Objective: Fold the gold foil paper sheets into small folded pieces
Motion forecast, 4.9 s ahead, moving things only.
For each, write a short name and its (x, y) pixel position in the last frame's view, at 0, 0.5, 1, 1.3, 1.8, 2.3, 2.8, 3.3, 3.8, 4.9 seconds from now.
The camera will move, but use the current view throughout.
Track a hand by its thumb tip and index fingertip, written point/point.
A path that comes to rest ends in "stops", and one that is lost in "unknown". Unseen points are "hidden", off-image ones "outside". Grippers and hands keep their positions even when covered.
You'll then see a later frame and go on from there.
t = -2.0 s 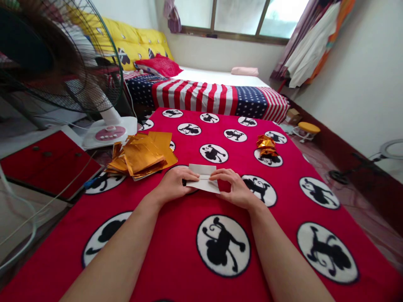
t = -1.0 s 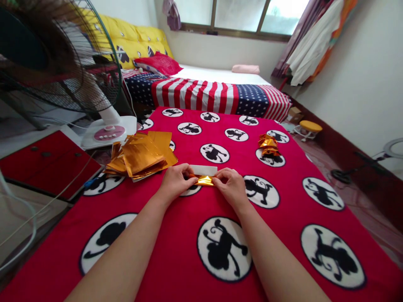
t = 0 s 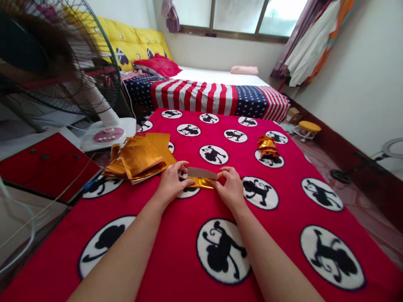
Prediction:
left hand: (194, 181)/(190, 165) (193, 183)/(189, 169) (193, 185)/(191, 181) (193, 186)/(190, 184) (192, 182)/(190, 185) (190, 179)/(188, 183) (189, 179)/(188, 183) (189, 179)/(188, 183) (190, 179)/(193, 181) (191, 188)/(194, 182)
right hand: (214, 180)/(216, 180) (216, 182)/(218, 177) (214, 183)/(210, 180) (214, 183)/(214, 185) (215, 181)/(215, 184) (216, 182)/(216, 184) (218, 180)/(216, 183) (217, 181)/(216, 183) (218, 182)/(211, 184) (211, 188)/(212, 183)

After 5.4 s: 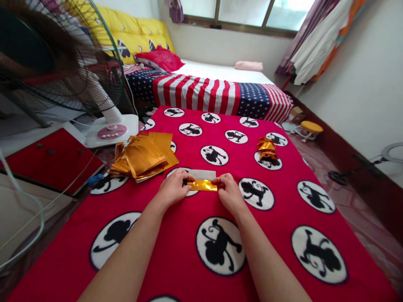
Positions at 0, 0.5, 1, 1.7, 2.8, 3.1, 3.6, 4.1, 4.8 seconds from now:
left hand: (191, 186)/(195, 181) (195, 182)/(193, 183) (194, 182)/(194, 182) (187, 187)/(194, 182) (198, 177)/(197, 178) (198, 177)/(194, 167) (198, 178)/(194, 164) (194, 180)/(196, 179) (194, 177)/(195, 173)
right hand: (222, 188)/(212, 184) (211, 182)/(214, 182) (211, 180)/(215, 180) (221, 188)/(214, 181) (221, 179)/(220, 175) (220, 178)/(222, 173) (219, 179)/(223, 169) (223, 183)/(218, 183) (216, 191)/(208, 187)

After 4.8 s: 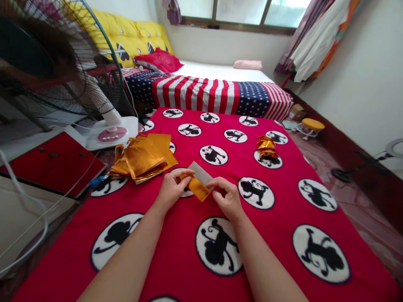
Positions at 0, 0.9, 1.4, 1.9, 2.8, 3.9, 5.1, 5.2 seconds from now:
left hand: (193, 177)/(194, 173) (202, 192)/(201, 186) (202, 198)/(202, 193) (198, 196)/(205, 192) (201, 195)/(206, 197) (202, 189)/(201, 191) (201, 186)/(201, 190) (201, 186)/(201, 190)
right hand: (215, 191)/(207, 187) (213, 184)/(210, 180) (212, 192)/(208, 193) (214, 192)/(207, 192) (213, 191)/(210, 191) (215, 192)/(210, 192) stops

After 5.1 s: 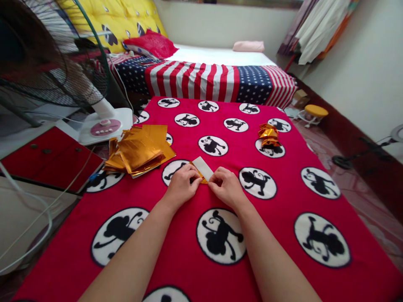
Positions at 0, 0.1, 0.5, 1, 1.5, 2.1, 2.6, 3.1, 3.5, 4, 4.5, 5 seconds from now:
right hand: (212, 183)/(211, 186) (212, 182)/(211, 186) (212, 182)/(211, 186) (212, 182)/(209, 181) (207, 181)/(205, 181) (203, 176)/(208, 178) (201, 176)/(208, 176) (212, 180)/(206, 179) (212, 178)/(210, 176) (214, 177)/(213, 169) (215, 179)/(216, 169) (216, 178)/(214, 174)

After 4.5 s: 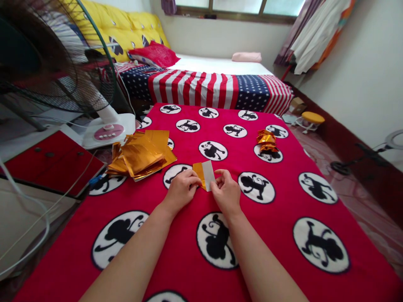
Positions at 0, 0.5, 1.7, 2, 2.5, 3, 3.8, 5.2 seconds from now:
left hand: (197, 183)/(203, 186) (201, 185)/(203, 185) (203, 187)/(203, 186) (203, 187)/(203, 185) (204, 187)/(203, 185) (203, 186)/(204, 186) (206, 188)/(204, 183) (207, 185)/(205, 183)
right hand: (215, 183)/(215, 173) (216, 182)/(214, 179) (211, 184)/(207, 186) (210, 183)/(207, 185) (210, 183)/(210, 183) (211, 182)/(211, 181) stops

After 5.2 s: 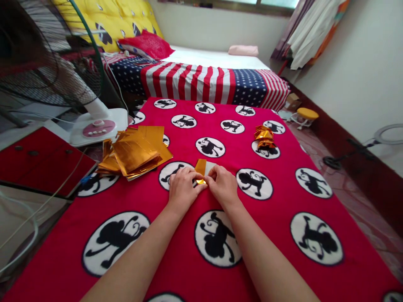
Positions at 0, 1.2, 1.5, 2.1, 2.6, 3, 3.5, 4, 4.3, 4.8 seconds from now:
gold foil sheet with white backing: (204, 171) (204, 171) (203, 171) (205, 172) (203, 172) (207, 175) (215, 185) (213, 186) (212, 186) (214, 183)
right hand: (207, 177)/(210, 178) (201, 178)/(210, 178) (203, 178)/(210, 178) (211, 181)/(209, 181) (203, 161)/(206, 155) (209, 165)/(208, 162) (223, 174)/(219, 169) (211, 176)/(205, 175) (206, 176)/(206, 174) (215, 193)/(215, 195)

